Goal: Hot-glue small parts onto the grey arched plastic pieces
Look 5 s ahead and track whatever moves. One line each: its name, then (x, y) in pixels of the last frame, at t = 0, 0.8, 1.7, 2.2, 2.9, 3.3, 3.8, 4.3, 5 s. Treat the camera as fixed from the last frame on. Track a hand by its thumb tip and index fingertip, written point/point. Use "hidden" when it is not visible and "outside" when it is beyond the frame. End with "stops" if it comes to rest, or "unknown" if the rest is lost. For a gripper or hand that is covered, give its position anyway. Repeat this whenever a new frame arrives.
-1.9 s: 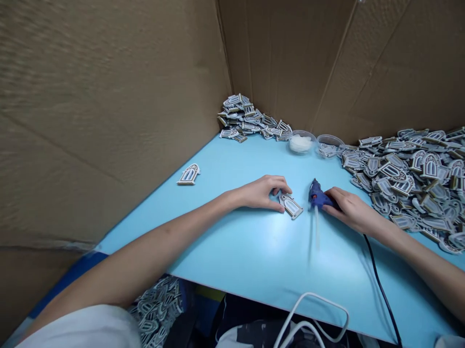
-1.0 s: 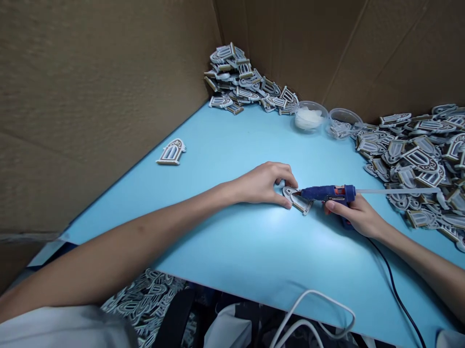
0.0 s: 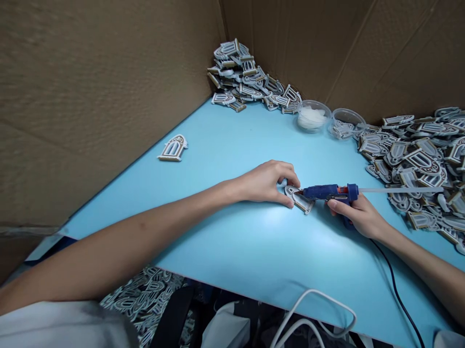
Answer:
blue hot glue gun: (334, 193) (335, 194) (369, 185) (343, 197) (340, 197) (340, 197) (340, 197) (340, 197) (362, 182)
left hand: (293, 207)/(298, 191) (293, 206)/(297, 192) (290, 195)/(308, 188) (297, 199)/(304, 189) stops
right hand: (324, 201)/(336, 216) (324, 202)/(332, 216) (356, 190)/(343, 199) (333, 203)/(334, 214) (330, 203)/(336, 216) (330, 203)/(343, 218) (331, 203)/(344, 218) (331, 202)/(345, 218) (346, 183)/(353, 192)

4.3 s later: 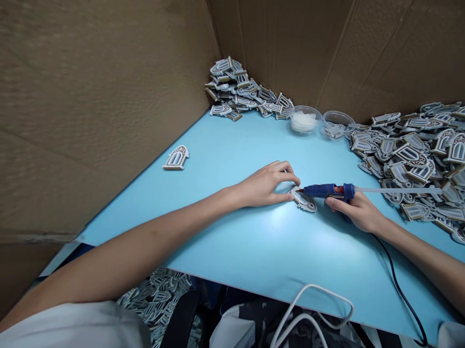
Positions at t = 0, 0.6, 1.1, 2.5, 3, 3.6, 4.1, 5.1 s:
blue hot glue gun: (331, 192) (348, 176) (325, 182) stops
grey arched plastic piece: (177, 159) (177, 159) hidden (207, 163) (258, 167) (296, 186) (298, 185) (298, 189)
small translucent white part: hidden hidden hidden hidden hidden (310, 122) (306, 169) (297, 184)
right hand: (324, 198)/(339, 212) (337, 180)/(346, 188) (320, 197)/(322, 183) (314, 121)/(312, 120) (299, 116)/(303, 114) (309, 117)/(312, 119) (307, 164)/(315, 163) (302, 181)/(295, 183)

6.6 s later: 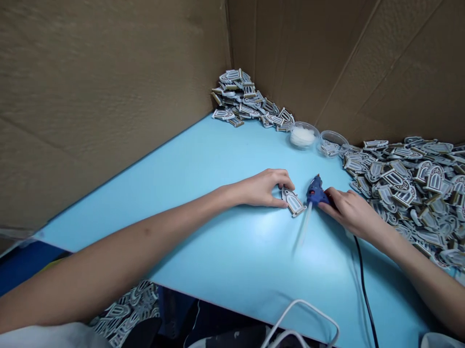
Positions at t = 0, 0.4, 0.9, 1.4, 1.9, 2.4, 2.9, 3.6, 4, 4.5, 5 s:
blue hot glue gun: (317, 194) (329, 200) (327, 203) (327, 204) (327, 204) (341, 198) (350, 191) (330, 205) stops
grey arched plastic piece: (293, 202) (297, 208) (296, 207) (296, 207) (296, 208) (296, 206) (294, 207) (301, 213) stops
left hand: (287, 206)/(294, 193) (290, 215)/(294, 200) (290, 215)/(294, 200) (291, 215)/(294, 200) (291, 215)/(294, 200) (291, 214)/(293, 198) (290, 202)/(304, 194) (292, 212)/(296, 202) stops
right hand: (321, 202)/(327, 205) (322, 207)/(320, 215) (320, 212)/(325, 221) (320, 213)/(333, 223) (320, 213)/(332, 224) (333, 204)/(325, 208) (341, 197)/(331, 202) (325, 214)/(327, 223) (324, 214)/(328, 223) (322, 214)/(331, 224) (322, 214)/(335, 224)

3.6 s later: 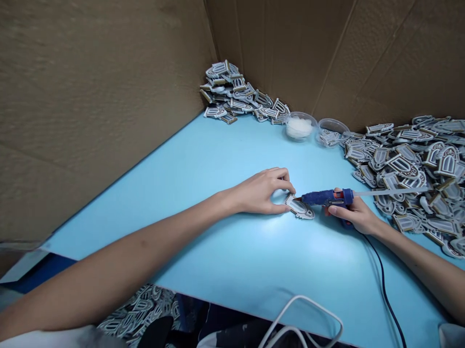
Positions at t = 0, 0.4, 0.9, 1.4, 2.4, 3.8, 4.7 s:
blue hot glue gun: (330, 198) (328, 199) (328, 199) (329, 199) (312, 191) (314, 188) (319, 188)
grey arched plastic piece: (300, 208) (300, 209) (301, 208) (301, 207) (282, 177) hidden hidden
left hand: (290, 208)/(295, 197) (289, 208)/(294, 197) (290, 210)/(295, 197) (291, 210)/(295, 197) (287, 163)/(272, 170) (252, 137)/(246, 128) (272, 152)/(267, 163)
right hand: (324, 208)/(328, 216) (323, 208)/(329, 216) (322, 208)/(332, 218) (322, 208)/(337, 217) (313, 208)/(320, 182) (323, 200)/(322, 183) (312, 126)/(308, 126)

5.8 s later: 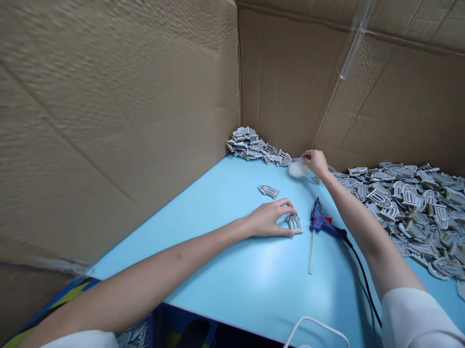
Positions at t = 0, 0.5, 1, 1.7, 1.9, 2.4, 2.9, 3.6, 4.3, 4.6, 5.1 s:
blue hot glue gun: (320, 219) (320, 219) (320, 219) (320, 219) (320, 219) (320, 219) (320, 219) (331, 229) (325, 229) stops
grey arched plastic piece: (294, 223) (293, 222) (294, 226) (294, 225) (294, 224) (294, 225) (294, 226) (297, 233) stops
small translucent white part: (302, 160) (308, 178) (298, 214) (295, 221) (295, 221) (294, 223) hidden hidden hidden hidden hidden
left hand: (294, 238)/(297, 218) (297, 231)/(298, 211) (298, 214)/(293, 221) (293, 238)/(295, 215) (293, 239)/(295, 215) (293, 240)/(295, 216) (287, 231)/(299, 217) (293, 237)/(296, 222) (294, 239)/(298, 227) stops
right hand: (304, 158)/(301, 159) (306, 176)/(308, 178) (302, 215)/(292, 209) (300, 220)/(295, 222) (298, 220)/(294, 222) (296, 222)/(291, 224) (323, 232)/(327, 220) (325, 233)/(323, 244) (319, 232)/(328, 249) stops

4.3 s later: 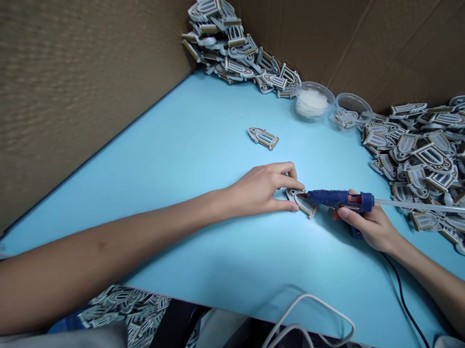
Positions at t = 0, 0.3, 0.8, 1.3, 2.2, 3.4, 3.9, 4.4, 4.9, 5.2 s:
blue hot glue gun: (343, 200) (344, 201) (343, 201) (414, 199) (341, 211) (336, 209) (363, 196) (353, 198) stops
grey arched plastic piece: (302, 202) (302, 202) (302, 202) (302, 202) (300, 205) (301, 205) (294, 201) (401, 141) hidden hidden
left hand: (297, 208)/(303, 192) (296, 208)/(304, 192) (297, 208)/(304, 193) (301, 214)/(309, 186) (295, 210)/(312, 182) (295, 211)/(312, 181) (292, 207)/(303, 187) (431, 126)/(387, 136) (351, 124)/(325, 121) (288, 148)/(276, 147)
right hand: (335, 207)/(340, 223) (334, 208)/(340, 222) (334, 207)/(341, 222) (369, 198)/(355, 197) (331, 215)/(332, 226) (327, 211)/(336, 227) (338, 201)/(342, 192) (334, 197)/(341, 178) (334, 195)/(338, 182) (335, 194)/(337, 182)

